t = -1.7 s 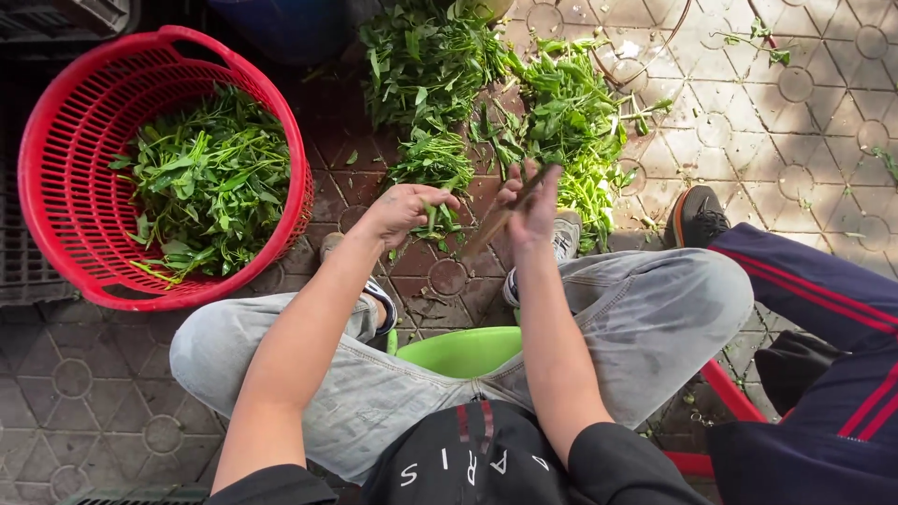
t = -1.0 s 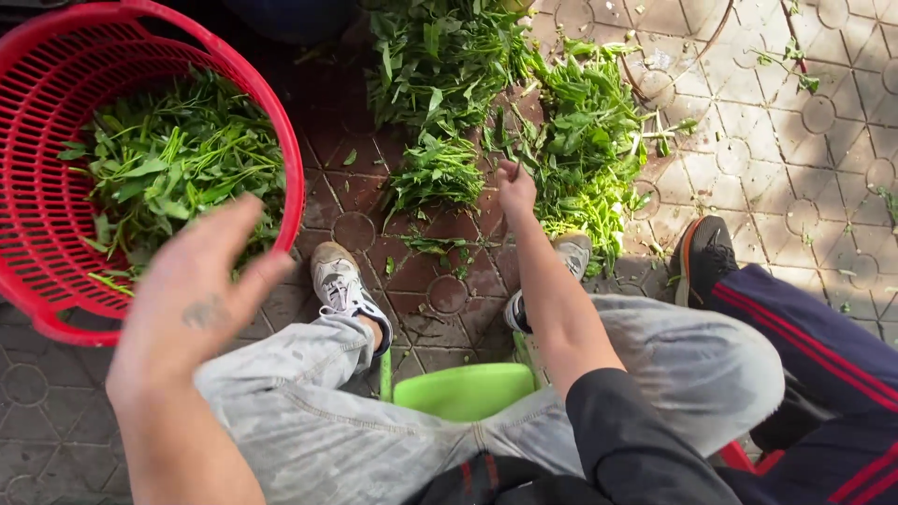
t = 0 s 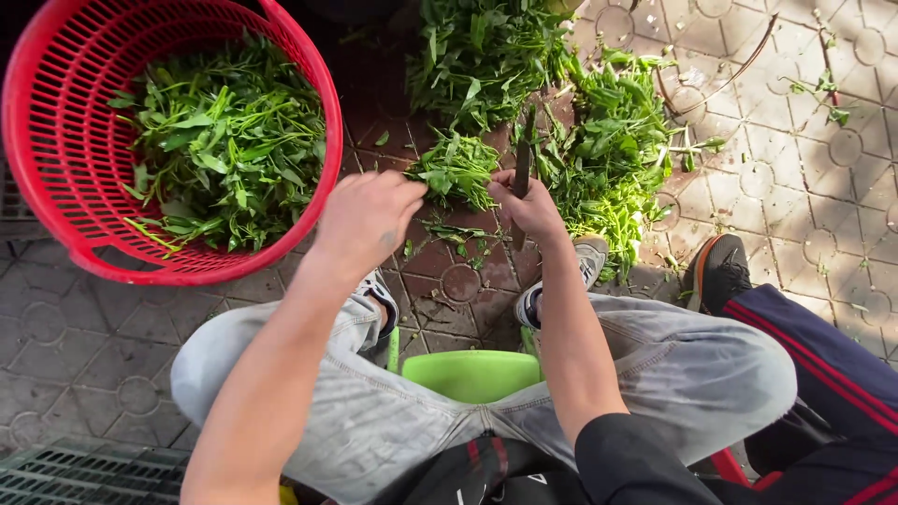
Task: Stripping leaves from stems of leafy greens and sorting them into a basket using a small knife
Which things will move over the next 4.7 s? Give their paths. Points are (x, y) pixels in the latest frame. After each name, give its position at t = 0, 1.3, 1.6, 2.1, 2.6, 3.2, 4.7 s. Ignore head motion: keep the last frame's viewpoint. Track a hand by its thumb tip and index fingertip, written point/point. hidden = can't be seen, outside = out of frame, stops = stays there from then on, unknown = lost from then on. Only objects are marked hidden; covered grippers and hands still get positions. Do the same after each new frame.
small knife with brown handle: (522, 171) (519, 201) (470, 143) (507, 174) (510, 227) (512, 248) (499, 249)
left hand: (426, 206)/(425, 194) (319, 170)/(276, 121) (388, 228)/(377, 180) (456, 186)/(451, 173) (473, 181)/(476, 188) (310, 164)/(255, 128) (466, 212)/(455, 218)
right hand: (491, 187)/(492, 182) (518, 176)/(519, 182) (468, 157)/(478, 149) (472, 179)/(479, 172) (525, 198)/(494, 189) (514, 207)/(511, 214) (519, 191)/(507, 194)

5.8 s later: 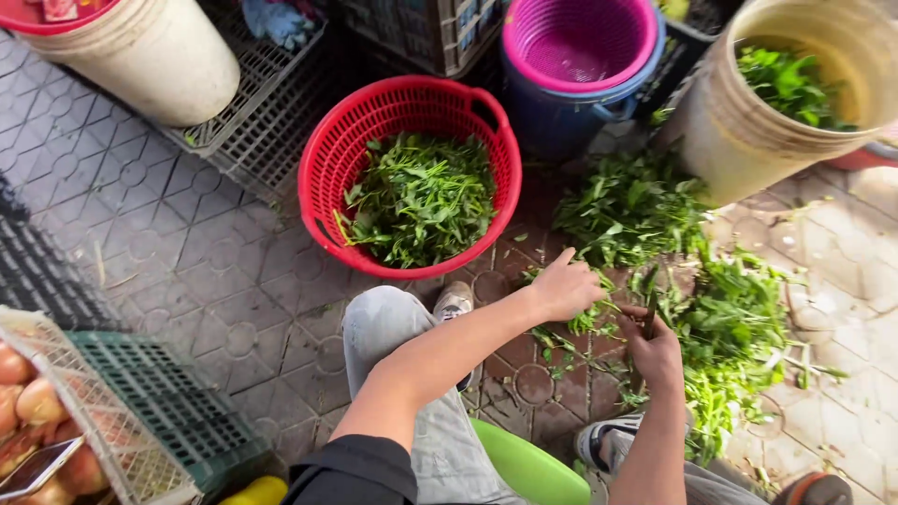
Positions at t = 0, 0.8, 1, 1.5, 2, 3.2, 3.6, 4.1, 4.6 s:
small knife with brown handle: (648, 323) (625, 370) (623, 373) (645, 349) (617, 283) (637, 322) (628, 337) (661, 350) (657, 356)
leafy green sprig: hidden (604, 309) (602, 320) (600, 325) (570, 273) hidden hidden hidden hidden
left hand: (594, 302)/(591, 296) (597, 305)/(592, 310) (596, 318)/(594, 319) (603, 321)/(602, 326) (550, 269)/(549, 275) (553, 291)/(557, 277) (569, 297)/(567, 284) (584, 295)/(584, 297) (595, 308)/(581, 292)
right hand: (615, 320)/(622, 310) (634, 322)/(628, 308) (635, 317)/(632, 310) (612, 322)/(616, 322) (574, 290)/(592, 261) (605, 312)/(611, 307) (594, 319)/(602, 312) (630, 327)/(633, 323) (631, 324)/(632, 319)

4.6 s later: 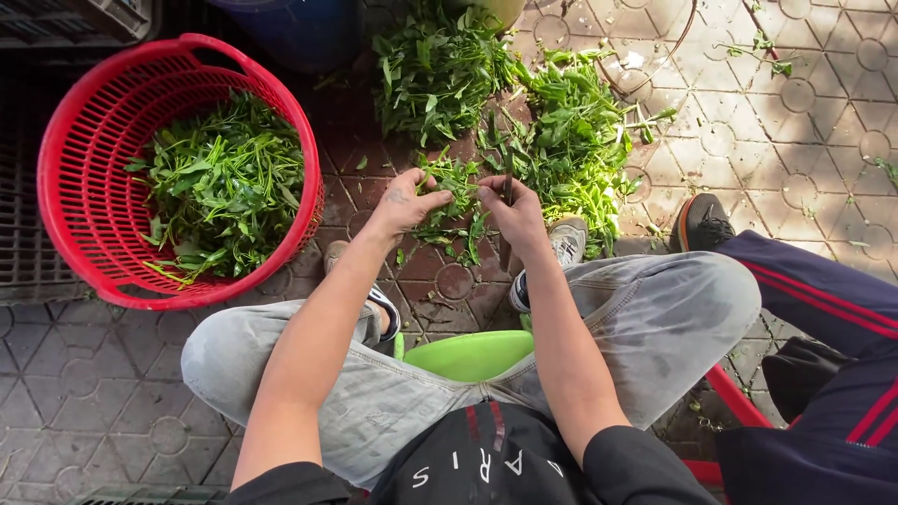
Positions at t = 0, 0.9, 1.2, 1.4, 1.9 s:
small knife with brown handle: (507, 203) (507, 207) (483, 228) (480, 214) (457, 166)
left hand: (448, 192)/(431, 184) (442, 194)/(437, 182) (435, 198)/(438, 190) (429, 190)/(437, 181) (241, 201)/(215, 170)
right hand: (482, 186)/(481, 181) (510, 175)/(499, 167) (472, 168)/(468, 156) (483, 146)/(489, 141) outside

